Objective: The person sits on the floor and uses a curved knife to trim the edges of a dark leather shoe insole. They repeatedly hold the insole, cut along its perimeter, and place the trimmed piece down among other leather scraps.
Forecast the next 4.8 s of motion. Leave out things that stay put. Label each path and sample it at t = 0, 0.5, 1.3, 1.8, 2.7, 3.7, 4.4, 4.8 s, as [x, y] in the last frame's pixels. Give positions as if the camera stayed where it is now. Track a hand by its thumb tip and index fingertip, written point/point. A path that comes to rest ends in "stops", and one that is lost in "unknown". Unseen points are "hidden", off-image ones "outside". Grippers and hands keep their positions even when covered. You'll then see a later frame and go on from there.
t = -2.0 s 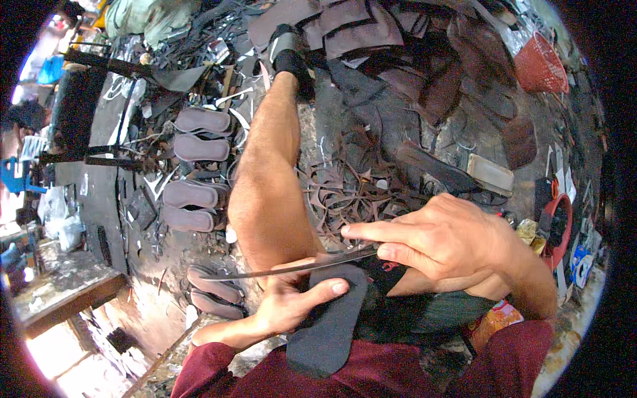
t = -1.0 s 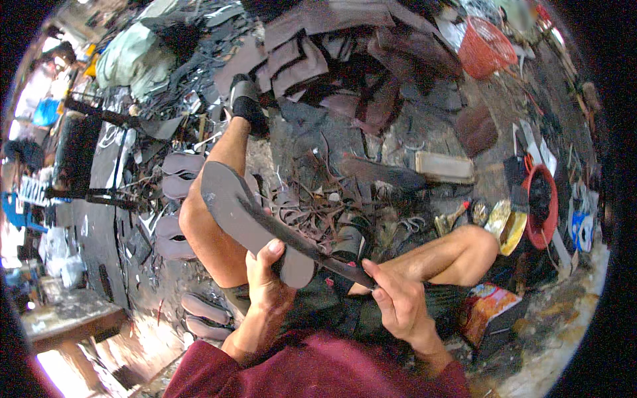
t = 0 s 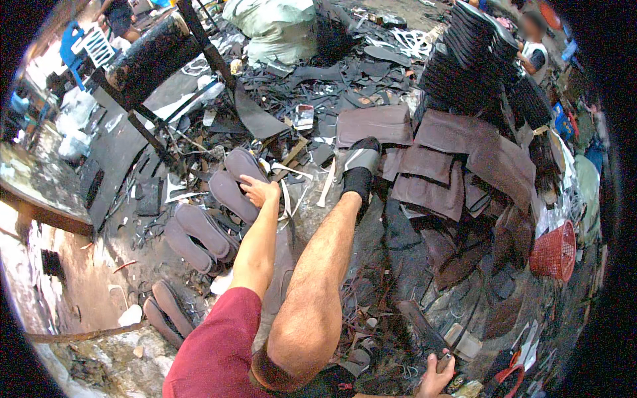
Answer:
long curved knife: [463, 333] [449, 355] outside [298, 380] [390, 272] [389, 369] [402, 363] outside
dark leather insole: [420, 325] [434, 332] outside outside outside [393, 376] [362, 367] [321, 381]
left hand: [277, 181]/[241, 176] [296, 295]/[265, 248] [293, 368]/[302, 351] [298, 363]/[306, 347] [312, 380]/[319, 364] [433, 394]/[434, 362] [392, 379]/[395, 366] outside
right hand: [436, 356]/[449, 348] [432, 357]/[447, 359] outside outside [405, 345]/[396, 325] outside outside/[404, 396] outside

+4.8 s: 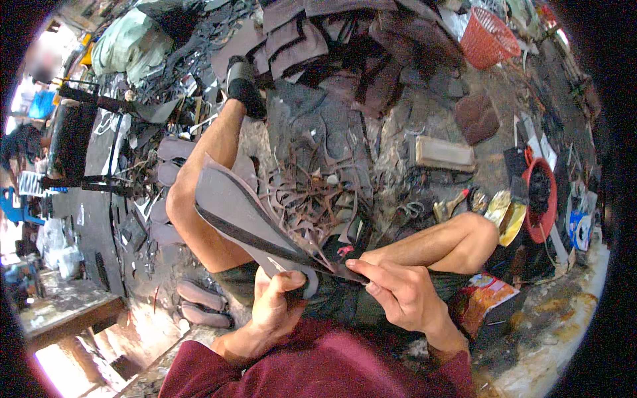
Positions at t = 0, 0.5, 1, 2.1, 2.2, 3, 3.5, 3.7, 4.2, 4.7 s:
long curved knife: [279, 251] [226, 188] [269, 217] [202, 232] [201, 233] [335, 218] [271, 204] [251, 195] [390, 131] [442, 104]
dark leather insole: [254, 227] [260, 237] [255, 274] [244, 260] [249, 266] [265, 190] [260, 212] [258, 212] [314, 234] [131, 186]
left hand: [298, 278]/[298, 251] [307, 304]/[308, 276] [225, 231]/[239, 222] [247, 259]/[254, 245] [254, 261]/[260, 245] [275, 192]/[292, 183] [279, 235]/[279, 224] [284, 244]/[276, 226] [278, 199]/[257, 168] [138, 203]/[138, 196]
right hand: [368, 287]/[353, 261] [300, 230]/[283, 201] [316, 260]/[302, 229] [286, 231]/[252, 201] [279, 228]/[245, 203] [380, 282]/[395, 242] [340, 246]/[336, 209] [315, 228]/[303, 197] [339, 202]/[342, 193] [402, 158]/[395, 150]

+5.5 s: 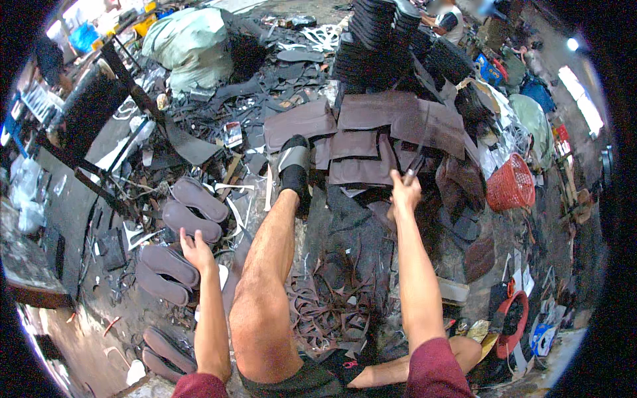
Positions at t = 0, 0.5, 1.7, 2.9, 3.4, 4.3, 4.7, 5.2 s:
long curved knife: [417, 159] [499, 247] [315, 335] [330, 358] [273, 348] [389, 342] [337, 344] [307, 269]
dark leather insole: hidden [393, 324] [301, 345] outside outside [356, 311] [319, 328] [309, 331]
dark leather insole: hidden [420, 281] [334, 303] [309, 249] stops
left hand: [197, 231]/[182, 228] [353, 348]/[349, 319] [315, 355]/[296, 322] [299, 365]/[305, 350] [311, 374]/[310, 360] [365, 332]/[350, 310] [331, 361]/[318, 327] [327, 377]/[311, 340]
right hand: [394, 172]/[401, 180] [474, 287]/[463, 296] [362, 390]/[358, 359] [364, 390]/[367, 377] [356, 370]/[346, 357] [396, 381]/[405, 365] [377, 383]/[381, 367] [345, 317]/[345, 293]

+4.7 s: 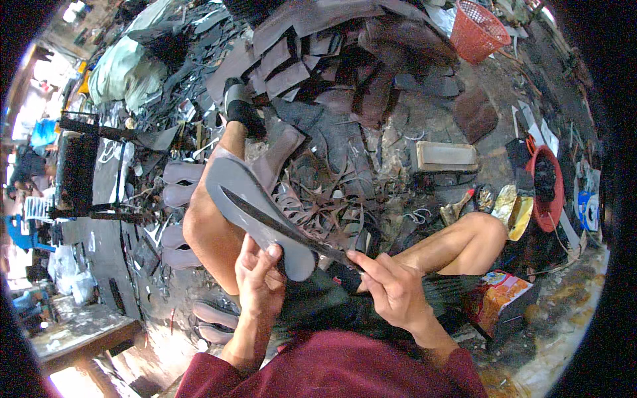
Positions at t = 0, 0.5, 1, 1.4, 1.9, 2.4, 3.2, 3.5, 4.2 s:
long curved knife: [289, 232] [225, 166] [279, 268] [268, 255] [262, 238] [342, 235] [361, 147] [403, 83] [391, 85]
dark leather insole: [259, 217] [260, 225] [245, 307] [249, 290] [285, 295] [257, 209] [300, 268] [316, 191] [176, 197]
left hand: [278, 249]/[267, 219] [295, 274]/[278, 239] [231, 250]/[246, 241] [255, 260]/[269, 249] [273, 273]/[295, 253] [282, 227]/[284, 205] [302, 245]/[293, 237] [281, 230]/[259, 197] [192, 185]/[180, 204]
right hand: [362, 276]/[352, 252] [287, 200]/[272, 175] [344, 293]/[327, 275] [355, 273]/[331, 253] [323, 250]/[293, 220] [383, 281]/[380, 257] [349, 224]/[343, 212] [353, 162]/[361, 159] [391, 149]/[396, 137]

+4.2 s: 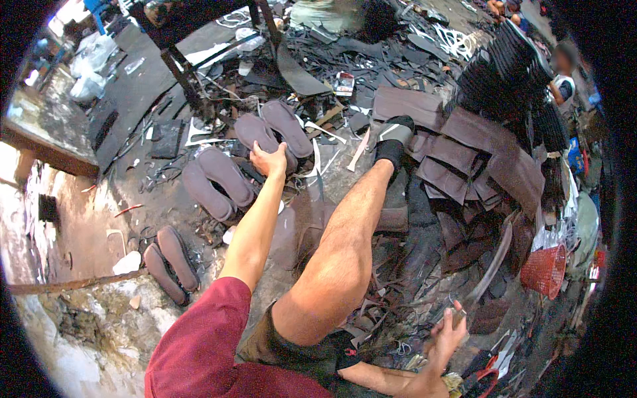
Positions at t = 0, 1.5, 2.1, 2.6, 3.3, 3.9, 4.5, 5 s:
long curved knife: [490, 274] outside [387, 379] [340, 336] [317, 321] [417, 378] [373, 305] [412, 229]
dark leather insole: [383, 219] [459, 347] [321, 374] [316, 363] [314, 370] [438, 331] [353, 314] [356, 316]
left hand: [281, 143]/[251, 142] [386, 345]/[416, 302] [345, 324]/[357, 309] [331, 319]/[336, 313] [338, 347]/[339, 324] [443, 335]/[438, 313] [357, 352]/[355, 311] [351, 351]/[353, 311]
right hand: [447, 307]/[455, 301] [464, 386]/[463, 383] [380, 386]/[394, 375] [351, 379]/[360, 367] [384, 347]/[372, 323] [406, 393]/[425, 379] [379, 364]/[391, 348] [400, 296]/[412, 274]

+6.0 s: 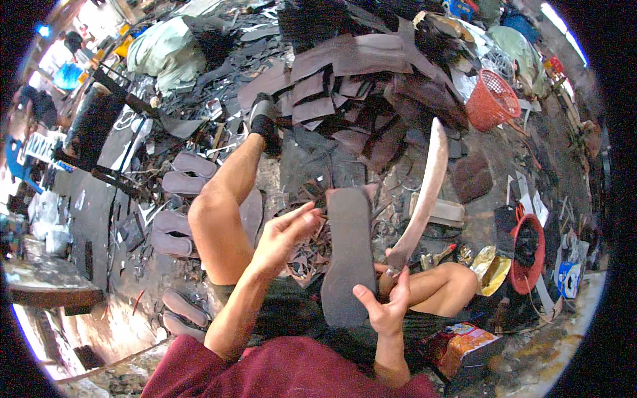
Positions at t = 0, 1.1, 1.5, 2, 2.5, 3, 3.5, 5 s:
long curved knife: [423, 209] [242, 260] [328, 178] [327, 268] [292, 270] [274, 197] [343, 156] [336, 61]
dark leather insole: [349, 256] [263, 306] [258, 199] [273, 218] [263, 237] [272, 234] [288, 241] [191, 145]
left hand: [315, 230]/[313, 203] [285, 284]/[288, 270] [280, 244]/[273, 218] [278, 238]/[277, 222] [272, 267]/[266, 241] [281, 266]/[271, 239] [280, 254]/[318, 250] [198, 192]/[194, 186]
right hand: [356, 287]/[381, 260] [306, 255]/[288, 239] [362, 258]/[362, 231] [366, 311]/[367, 292] [346, 301]/[339, 285] [307, 247]/[304, 228] [328, 206]/[329, 191] [326, 88]/[338, 87]

